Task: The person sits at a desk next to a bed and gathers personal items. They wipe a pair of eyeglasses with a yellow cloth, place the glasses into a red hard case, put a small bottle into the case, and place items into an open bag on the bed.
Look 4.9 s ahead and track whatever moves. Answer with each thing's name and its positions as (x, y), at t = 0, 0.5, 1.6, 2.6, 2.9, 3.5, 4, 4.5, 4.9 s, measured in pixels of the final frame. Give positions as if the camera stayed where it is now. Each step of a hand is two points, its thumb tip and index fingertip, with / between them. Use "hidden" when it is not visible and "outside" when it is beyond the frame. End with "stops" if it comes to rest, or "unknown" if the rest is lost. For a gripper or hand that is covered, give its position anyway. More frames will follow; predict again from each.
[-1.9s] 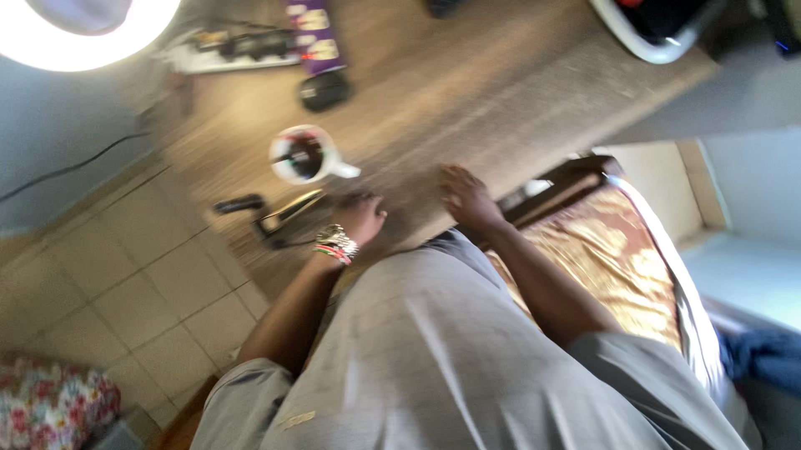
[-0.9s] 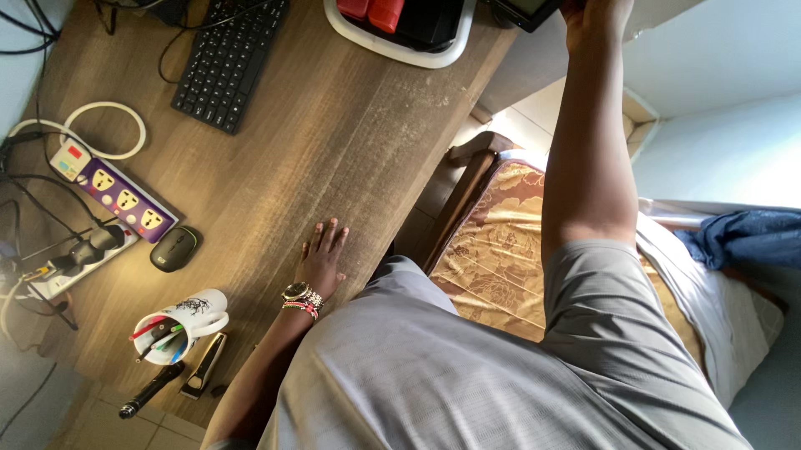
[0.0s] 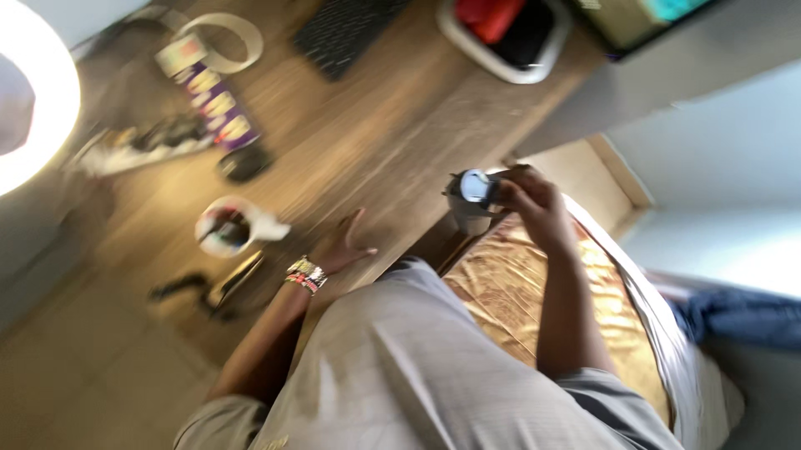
dark grey water bottle: (473, 200) (303, 284) (287, 268) (256, 263) stops
black external hard drive with cable: (528, 34) (528, 34) (528, 34) (528, 34) (528, 34) outside (481, 83) (375, 126) (347, 119)
left hand: (372, 254)/(359, 209) (290, 328)/(248, 290) (273, 318)/(235, 292) (382, 204)/(378, 161) (396, 159)/(402, 123) (413, 166)/(413, 120) (424, 119)/(413, 102) (369, 134)/(382, 135) (355, 143)/(364, 148)
right hand: (508, 184)/(500, 175) (254, 311)/(281, 312) (279, 285)/(278, 272) (437, 133)/(436, 133) (464, 44)/(478, 35) (476, 15)/(482, 23) (481, 113)/(481, 119) (389, 152)/(385, 153) (373, 144)/(368, 144)

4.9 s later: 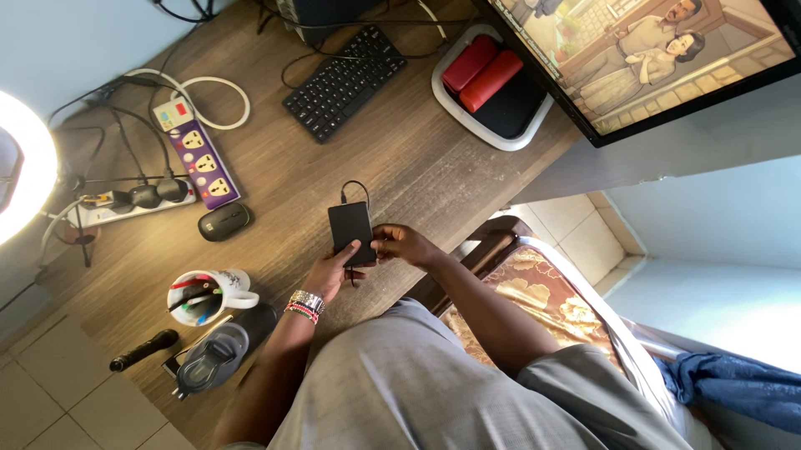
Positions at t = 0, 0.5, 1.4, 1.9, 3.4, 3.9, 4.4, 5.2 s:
black external hard drive with cable: (352, 233) (326, 221) (327, 229) (290, 381) (138, 448) (151, 443) outside (135, 392)
bright red glasses case: (491, 80) (450, 78) (459, 168) (392, 285) (240, 360) (249, 366) (267, 339) (195, 207)
left hand: (355, 242)/(364, 244) (331, 239)/(337, 244) (333, 243)/(342, 245) (318, 367)/(326, 367) outside/(121, 437) outside/(121, 439) outside (268, 310)/(257, 282)
right hand: (374, 243)/(368, 240) (439, 93)/(451, 96) (452, 173)/(450, 171) (369, 349)/(353, 314) (181, 424)/(183, 416) (186, 428)/(196, 424) (221, 402)/(245, 375) (295, 275)/(300, 271)

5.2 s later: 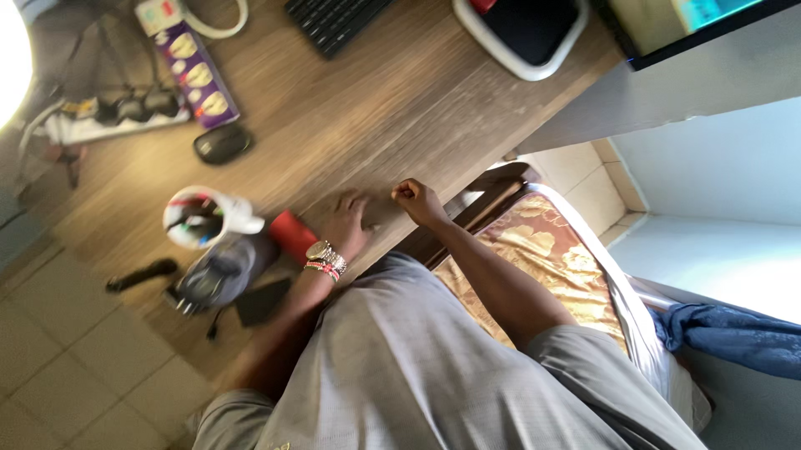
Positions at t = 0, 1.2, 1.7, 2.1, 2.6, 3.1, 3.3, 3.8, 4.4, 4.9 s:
dark red hard case: (482, 5) outside (485, 45) (414, 92) (263, 75) (230, 92) (209, 94) (189, 116) (55, 144) outside
small white spray bottle: hidden hidden hidden hidden hidden hidden (86, 101) (86, 101) (86, 101) outside
left hand: (376, 228)/(366, 198) (409, 153)/(422, 89) (393, 130)/(414, 71) (398, 91)/(402, 72) (265, 84)/(280, 59) (243, 113)/(253, 73) (210, 108)/(232, 77) (173, 127)/(199, 99) (44, 142)/(46, 95) outside
right hand: (394, 194)/(398, 191) outside (454, 83)/(457, 66) (399, 136)/(425, 111) (281, 132)/(291, 103) (249, 131)/(260, 97) (240, 136)/(241, 100) (233, 150)/(226, 123) (142, 157)/(129, 141) outside

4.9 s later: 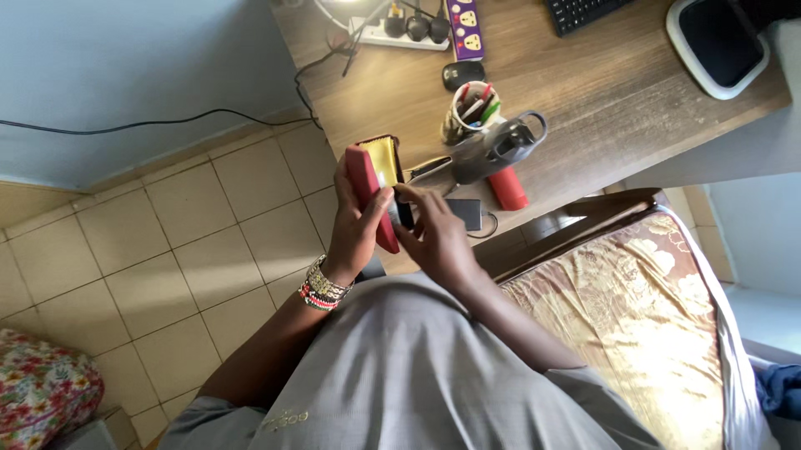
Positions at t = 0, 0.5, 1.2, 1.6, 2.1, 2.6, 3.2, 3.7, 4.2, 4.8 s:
dark red hard case: (376, 194) (356, 170) (278, 53) (289, 34) (293, 26) (308, 6) outside outside stops
small white spray bottle: (392, 206) (371, 165) (398, 91) (362, 84) (355, 82) (362, 76) (352, 96) (369, 137) (376, 135) (383, 149)
slim black flashlight: (374, 116) (374, 116) (374, 116) (374, 116) (374, 116) (374, 116) (374, 116) (354, 82) (370, 15) (376, 13)
left hand: (384, 191)/(351, 149) (362, 163)/(336, 128) (270, 25)/(268, 6) (294, 15)/outside (302, 14)/outside outside outside (351, 8)/(360, 4) outside (445, 19)/outside
right hand: (396, 229)/(400, 187) (375, 197)/(386, 155) (407, 111)/(408, 101) (363, 96)/(374, 93) (352, 90)/(365, 85) (353, 69)/(367, 66) (345, 73)/(357, 76) (361, 108)/(374, 109) (369, 107)/(382, 104) (370, 133)/(409, 117)

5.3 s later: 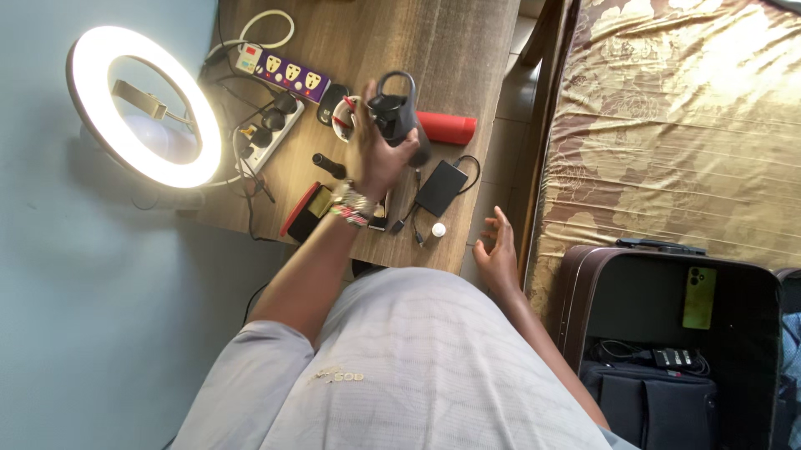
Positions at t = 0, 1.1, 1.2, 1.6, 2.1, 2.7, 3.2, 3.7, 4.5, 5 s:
dark grey water bottle: (398, 125) (254, 111) (252, 107) (256, 108) (294, 134) stops
bright red glasses case: (446, 129) (420, 118) (421, 116) (441, 105) (492, 167) (513, 213) (534, 219) (543, 230) (457, 220) (336, 211)
white mug holding pens: (348, 117) (348, 117) (348, 117) (348, 117) (348, 117) (403, 108) (325, 118) stops
black and gold hair trimmer: (380, 212) (380, 212) (380, 212) (380, 212) (380, 212) (380, 212) (380, 212) (411, 193) (353, 181) (353, 181)
left hand: (414, 134)/(367, 78) (274, 130)/(216, 84) (274, 130)/(214, 84) (275, 130)/(215, 83) (317, 140)/(307, 110) (410, 138)/(403, 71) (461, 188)/(464, 167) (405, 206)/(419, 176) (458, 226)/(455, 197) (343, 224)/(355, 204)
right hand: (479, 244)/(499, 208) (450, 135)/(447, 104) (451, 138)/(450, 107) (444, 139)/(468, 126) (490, 190)/(508, 180) (532, 230)/(512, 219) (549, 239)/(536, 222) (560, 249)/(546, 232) (477, 243)/(476, 214) (380, 225)/(383, 200)

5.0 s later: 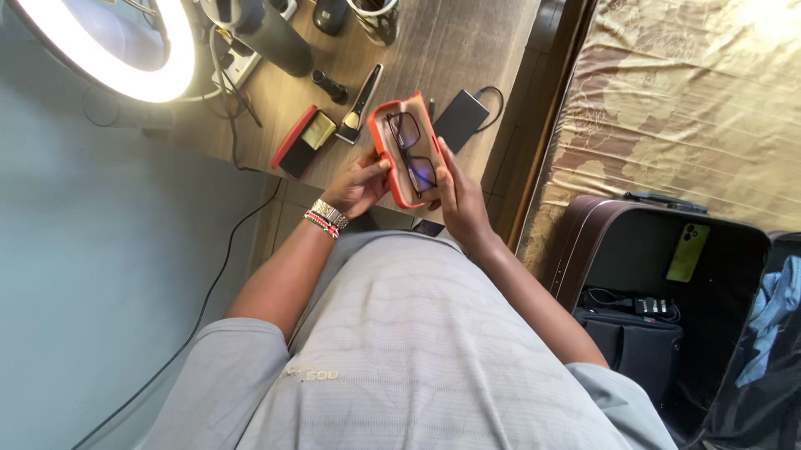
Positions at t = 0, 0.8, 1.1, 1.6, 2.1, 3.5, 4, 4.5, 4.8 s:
bright red glasses case: (408, 150) (404, 167) (400, 167) (400, 161) (386, 151) stops
dark red hard case: (303, 140) (303, 140) (303, 140) (303, 140) (303, 140) (352, 146) (340, 142) (319, 134) (317, 135)
dark-framed eyeglasses: (411, 151) (411, 151) (411, 151) (403, 162) (389, 165) (433, 152) (421, 160) (396, 158) (396, 155)
left hand: (387, 162)/(398, 139) (393, 180)/(387, 157) (394, 182)/(383, 167) (404, 171)/(398, 172) (384, 171)/(378, 174) (334, 149)/(322, 114) (327, 144)/(312, 112) (311, 140)/(295, 101) (314, 133)/(315, 109)
right hand: (438, 170)/(440, 139) (446, 199)/(442, 190) (431, 203)/(436, 186) (426, 199)/(436, 178) (431, 192)/(431, 178) (439, 169)/(445, 163) (419, 182)/(427, 175) (394, 180)/(397, 169) (392, 177)/(394, 166)

